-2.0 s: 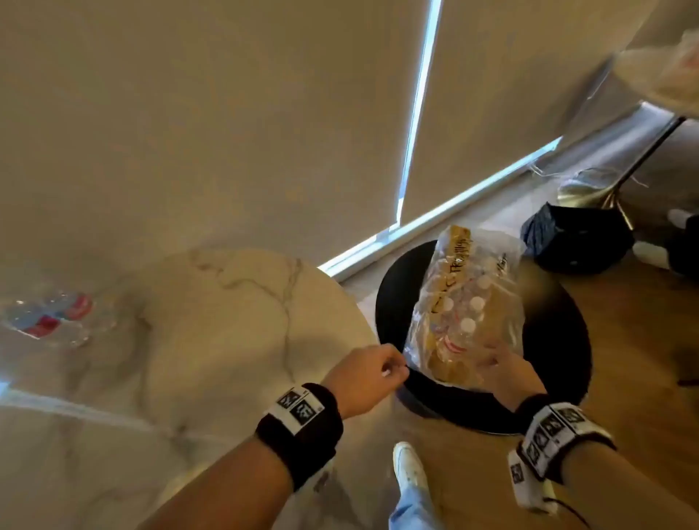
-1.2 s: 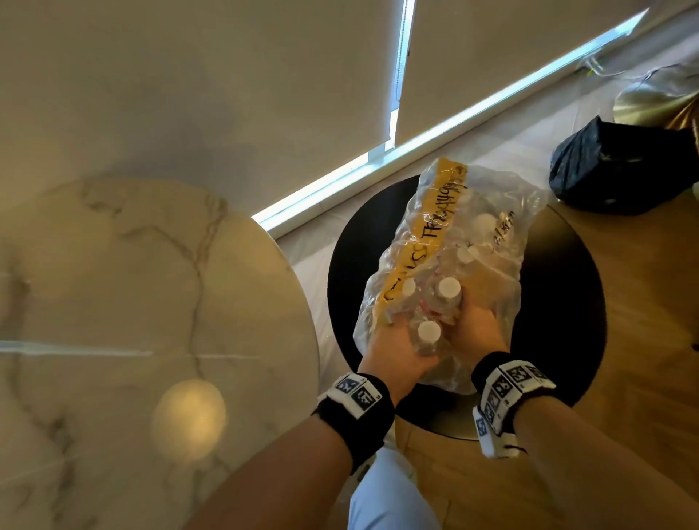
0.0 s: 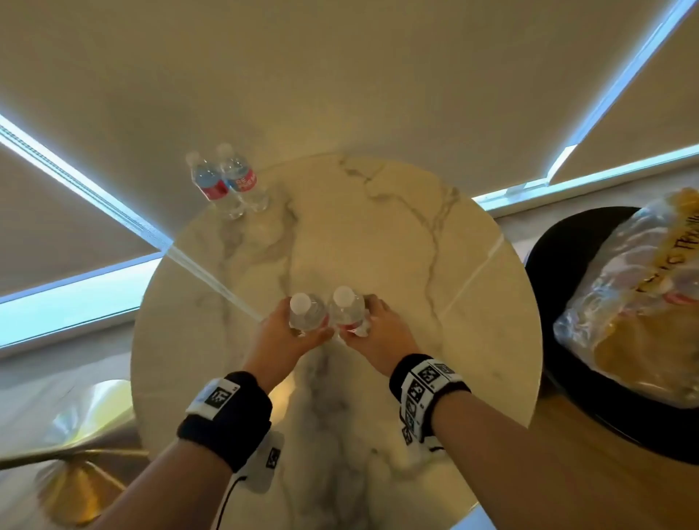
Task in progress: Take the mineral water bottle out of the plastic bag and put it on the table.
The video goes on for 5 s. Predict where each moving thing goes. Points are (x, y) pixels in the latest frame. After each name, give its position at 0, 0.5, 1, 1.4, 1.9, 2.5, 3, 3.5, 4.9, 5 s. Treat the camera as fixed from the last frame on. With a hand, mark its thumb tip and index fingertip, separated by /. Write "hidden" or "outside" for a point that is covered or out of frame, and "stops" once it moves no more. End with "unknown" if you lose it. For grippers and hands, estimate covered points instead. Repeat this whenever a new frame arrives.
small water bottle: (640, 298) (640, 298) (634, 288) (677, 318) (358, 359) (326, 350) stops
small water bottle: (698, 284) (698, 284) (692, 281) outside (404, 347) (354, 349) stops
small water bottle: hidden hidden hidden hidden hidden hidden hidden (671, 280) (433, 276) (433, 276)
small water bottle: hidden hidden hidden hidden hidden hidden hidden (691, 285) (461, 277) (461, 277)
left hand: (335, 333)/(312, 308) (579, 383)/(567, 376) (676, 307)/(637, 284) outside/(677, 296) (388, 370)/(363, 342) (376, 419)/(344, 438) (694, 350)/(662, 338) (692, 284)/(679, 279) (463, 308)/(443, 327) (482, 321)/(455, 341)
right hand: (341, 335)/(355, 307) (664, 330)/(653, 332) (680, 281)/(682, 283) outside (393, 372)/(405, 340) (429, 361)/(437, 340) (694, 302)/(698, 302) (693, 288)/(678, 290) (488, 303)/(497, 263) (548, 301)/(547, 280)

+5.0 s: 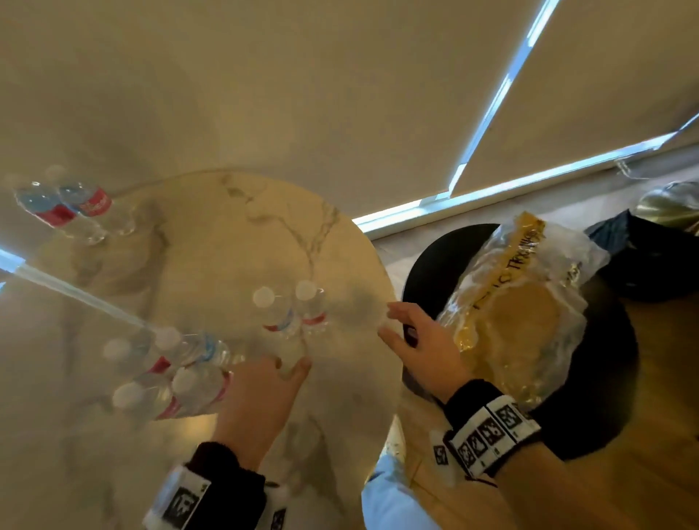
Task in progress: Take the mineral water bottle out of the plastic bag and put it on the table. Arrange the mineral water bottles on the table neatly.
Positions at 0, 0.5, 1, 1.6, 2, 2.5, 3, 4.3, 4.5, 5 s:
small water bottle: (142, 356) (142, 356) (142, 356) (142, 356) (142, 356) (142, 356) (142, 356) (137, 219) (142, 201) (134, 196)
small water bottle: (194, 349) (194, 349) (194, 349) (194, 349) (194, 349) (194, 349) (194, 349) (174, 207) (168, 189) (149, 185)
small water bottle: hidden hidden hidden (495, 339) (501, 322) (385, 330) (301, 356) hidden hidden (313, 358)
small water bottle: hidden hidden hidden (546, 322) (543, 294) (464, 308) (334, 339) hidden hidden (309, 330)
left hand: (313, 355)/(293, 376) (541, 313)/(527, 308) (526, 290)/(520, 294) (522, 344)/(526, 310) (535, 333)/(519, 303) (431, 334)/(396, 297) (324, 362)/(275, 333) (104, 193)/(103, 183) (106, 175)/(101, 169) (97, 176)/(81, 169)
right hand: (379, 330)/(385, 307) (536, 282)/(532, 286) (524, 286)/(522, 285) (528, 342)/(519, 310) (528, 319)/(525, 295) (449, 329)/(455, 287) (326, 369)/(338, 313) (133, 182)/(134, 178) (131, 168)/(127, 163) (106, 176)/(111, 142)

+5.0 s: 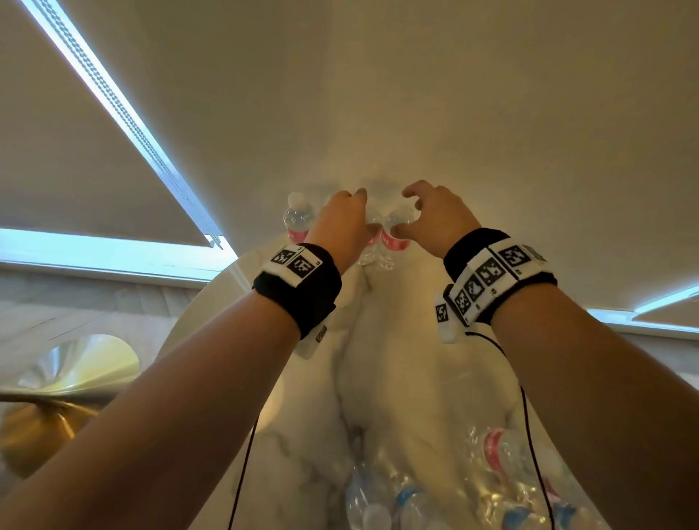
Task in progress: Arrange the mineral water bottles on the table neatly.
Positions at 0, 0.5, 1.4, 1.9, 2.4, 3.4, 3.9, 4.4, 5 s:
small water bottle: (369, 500) (372, 507) (304, 267) (299, 251) stops
small water bottle: (416, 509) (423, 506) (336, 267) (338, 260) stops
small water bottle: (502, 454) (502, 454) (502, 454) (502, 454) (502, 454) (376, 320) (366, 270) (368, 256) (368, 256)
small water bottle: (564, 475) (564, 475) (564, 475) (564, 475) (564, 475) (424, 329) (395, 267) (402, 259) (402, 259)
small water bottle: (568, 516) (568, 516) (568, 516) (568, 516) (568, 516) (568, 516) (568, 516) (568, 516) (584, 513)
left hand: (380, 227)/(363, 210) outside/(394, 494) (300, 247)/(303, 231) (308, 267)/(289, 221) (509, 491)/(505, 439) (388, 319)/(389, 294) (375, 250)/(369, 234) (421, 319)/(409, 290) outside
right hand: (393, 232)/(404, 195) outside/(412, 528) (331, 251)/(324, 241) (335, 277)/(349, 257) (586, 500)/(589, 478) (441, 309)/(443, 301) (404, 245)/(399, 242) (488, 339)/(499, 314) outside/(603, 521)

